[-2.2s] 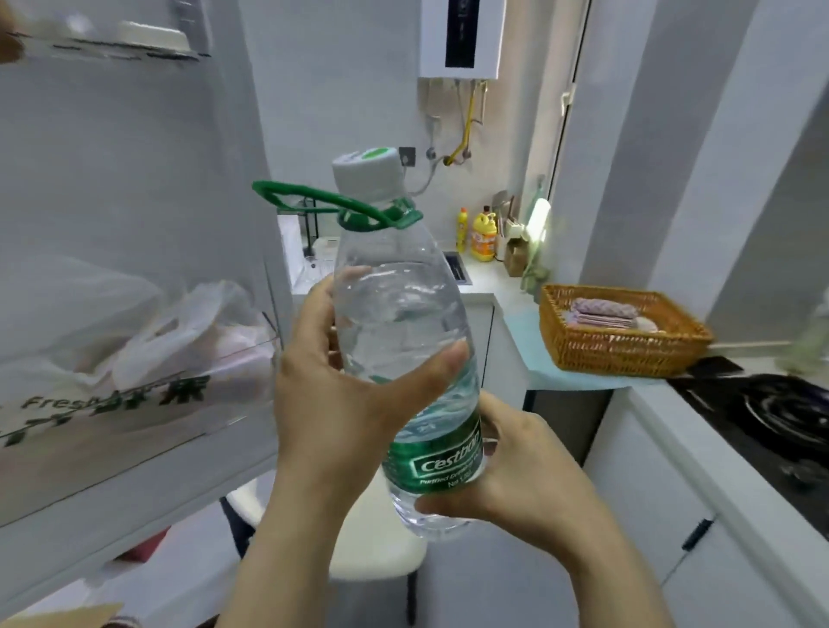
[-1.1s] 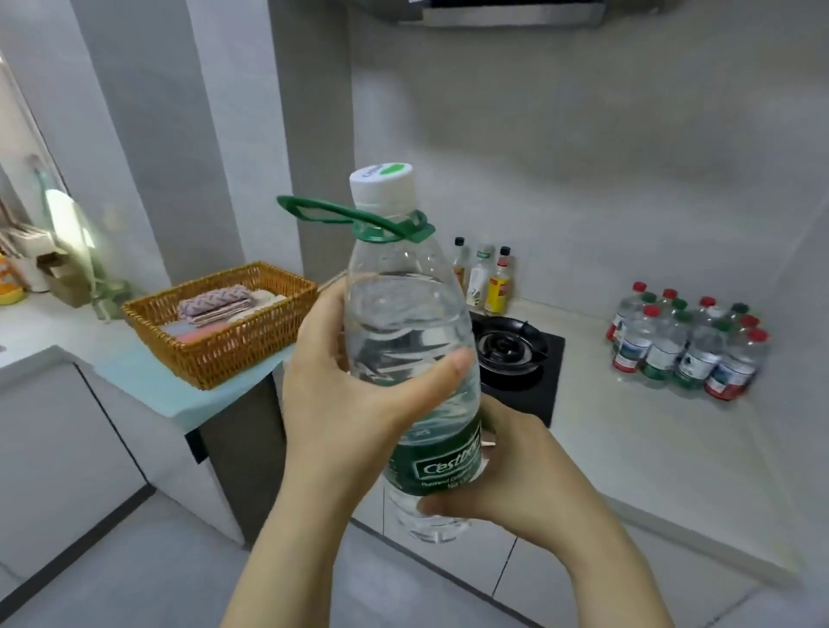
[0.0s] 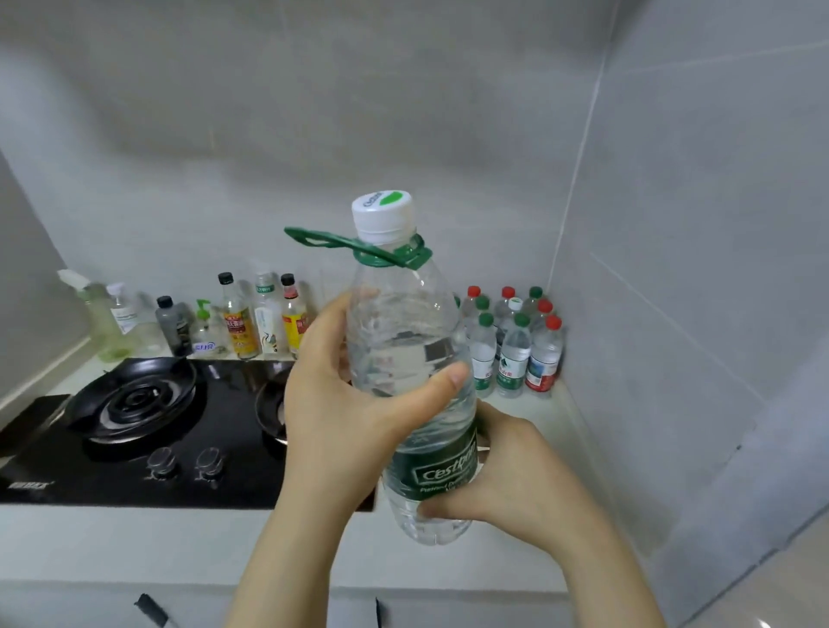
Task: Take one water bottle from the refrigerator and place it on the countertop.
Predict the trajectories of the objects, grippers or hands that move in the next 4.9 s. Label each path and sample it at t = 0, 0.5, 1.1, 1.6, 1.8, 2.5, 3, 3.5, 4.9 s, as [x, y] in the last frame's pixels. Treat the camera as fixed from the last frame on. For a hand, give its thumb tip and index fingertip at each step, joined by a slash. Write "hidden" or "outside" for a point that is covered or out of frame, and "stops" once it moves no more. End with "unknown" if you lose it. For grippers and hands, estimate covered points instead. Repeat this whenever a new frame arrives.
large clear water bottle with green label and handle: [412, 369] [434, 292] [529, 303] [546, 305] [550, 308] [567, 315] [566, 331] [566, 332] [448, 296]
left hand: [481, 377]/[401, 293] [474, 319]/[445, 273] [547, 329]/[529, 294] [558, 337]/[545, 307] [559, 338]/[547, 308] [573, 341]/[569, 310] [568, 358]/[569, 324] [571, 359]/[570, 320] [258, 325]/[246, 294]
right hand: [424, 509]/[437, 432] [442, 420]/[460, 375] [519, 396]/[527, 373] [533, 386]/[540, 358] [536, 385]/[545, 363] [538, 378]/[556, 369] [541, 381]/[557, 381] [541, 387]/[561, 382] [304, 297]/[291, 275]

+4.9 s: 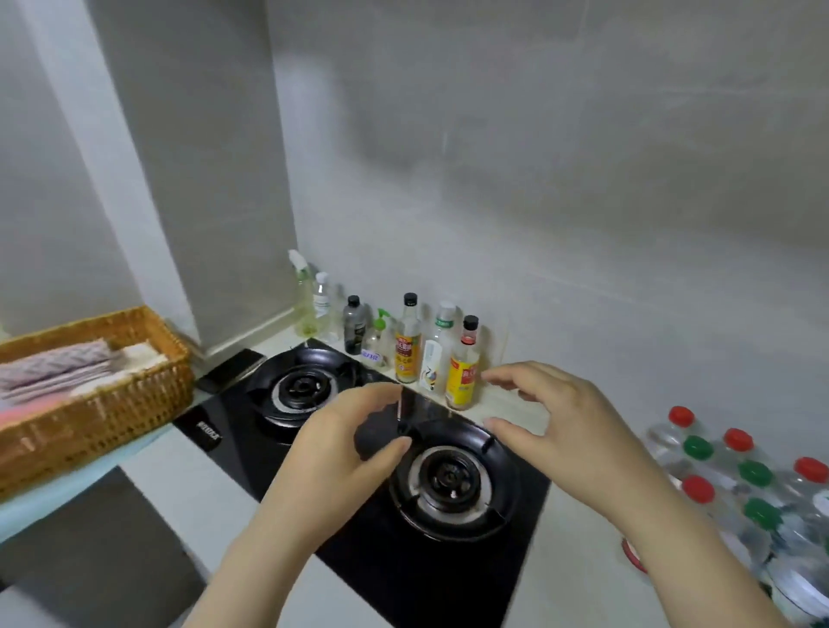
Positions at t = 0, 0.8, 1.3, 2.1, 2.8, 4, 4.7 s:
right hand: [486, 425]/[478, 381] outside unknown

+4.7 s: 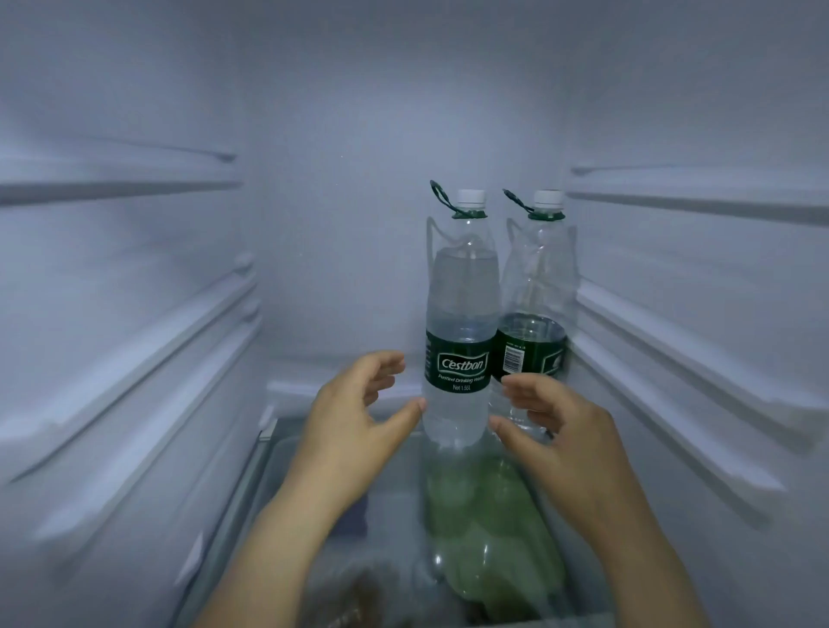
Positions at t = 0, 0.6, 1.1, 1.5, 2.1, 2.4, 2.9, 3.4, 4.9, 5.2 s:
large clear water bottle with green label and handle: [461, 324] [461, 324] [460, 321] [440, 317] [397, 320] [403, 321] [429, 314] [458, 345] outside outside
left hand: [423, 402]/[410, 359] [471, 300]/[423, 250] [487, 285]/[455, 253] [457, 299]/[430, 261] [414, 305]/[383, 271] [437, 327]/[379, 271] [466, 326]/[412, 260] [533, 357]/[440, 278] unknown
right hand: [486, 424]/[493, 378] [479, 399]/[485, 364] [487, 395]/[494, 361] [438, 406]/[466, 347] [403, 412]/[434, 349] [406, 408]/[437, 352] [418, 414]/[460, 347] [461, 510]/[497, 400] unknown

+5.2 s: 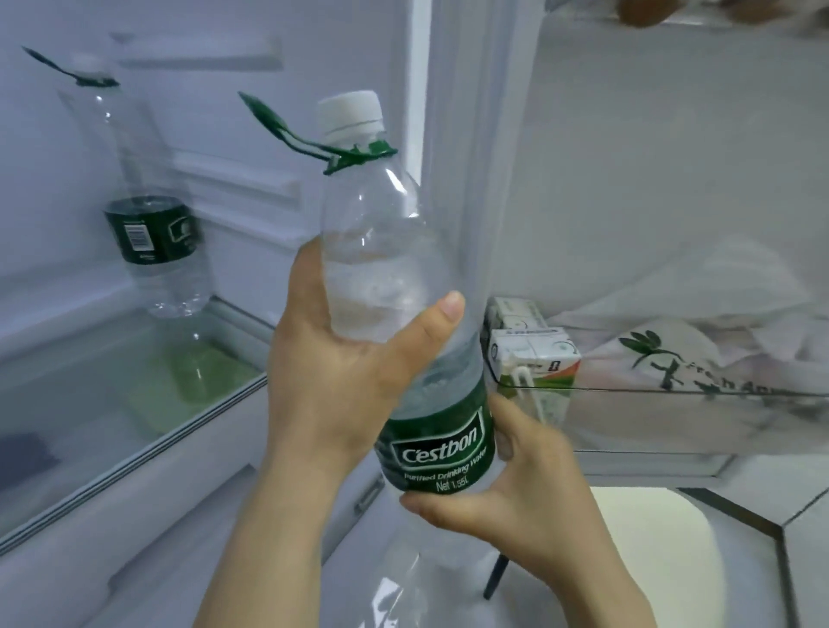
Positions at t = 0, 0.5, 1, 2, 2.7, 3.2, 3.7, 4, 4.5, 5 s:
large clear water bottle with green label and handle: [404, 324] [605, 360] outside outside hidden hidden hidden hidden hidden hidden
left hand: [463, 301]/[388, 230] [742, 338]/[602, 253] outside unknown
right hand: [407, 516]/[436, 409] [603, 560]/[614, 444] outside outside unknown

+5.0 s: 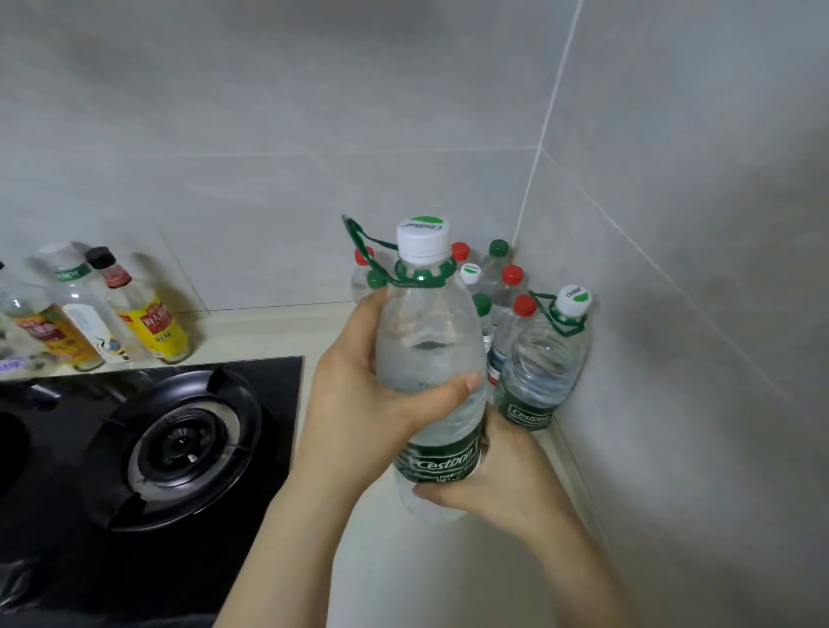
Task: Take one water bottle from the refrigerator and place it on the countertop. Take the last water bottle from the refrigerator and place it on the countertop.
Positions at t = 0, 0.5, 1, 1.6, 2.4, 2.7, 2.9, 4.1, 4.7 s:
large clear water bottle with green label and handle: [431, 369] [448, 343] [460, 335] [457, 335] [458, 339] [468, 333] [474, 338] [402, 458] hidden
left hand: [476, 386]/[429, 296] [480, 370]/[451, 302] [481, 364]/[462, 306] [481, 363]/[461, 305] [479, 363]/[460, 307] [487, 369]/[466, 312] [493, 373]/[470, 317] outside unknown
right hand: [417, 492]/[445, 413] [433, 444]/[454, 393] [444, 422]/[465, 372] [441, 414]/[462, 370] [441, 418]/[464, 392] [463, 420]/[484, 396] [478, 426]/[493, 402] [91, 545]/[90, 475] unknown

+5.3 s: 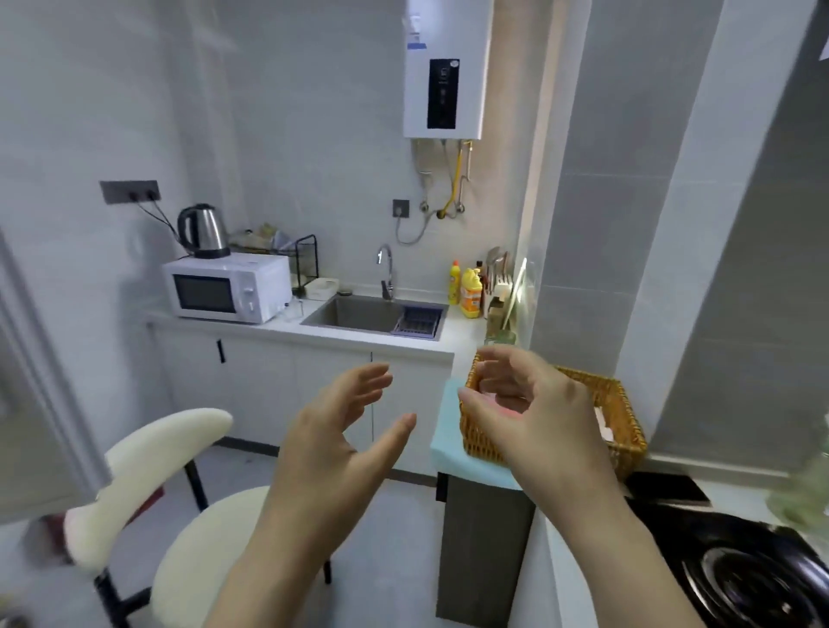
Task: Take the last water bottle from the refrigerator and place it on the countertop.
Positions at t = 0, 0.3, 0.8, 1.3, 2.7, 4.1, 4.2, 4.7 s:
left hand: [421, 425]/[398, 365] [329, 426]/[299, 370] outside unknown
right hand: [453, 391]/[466, 344] [355, 389]/[365, 337] outside unknown

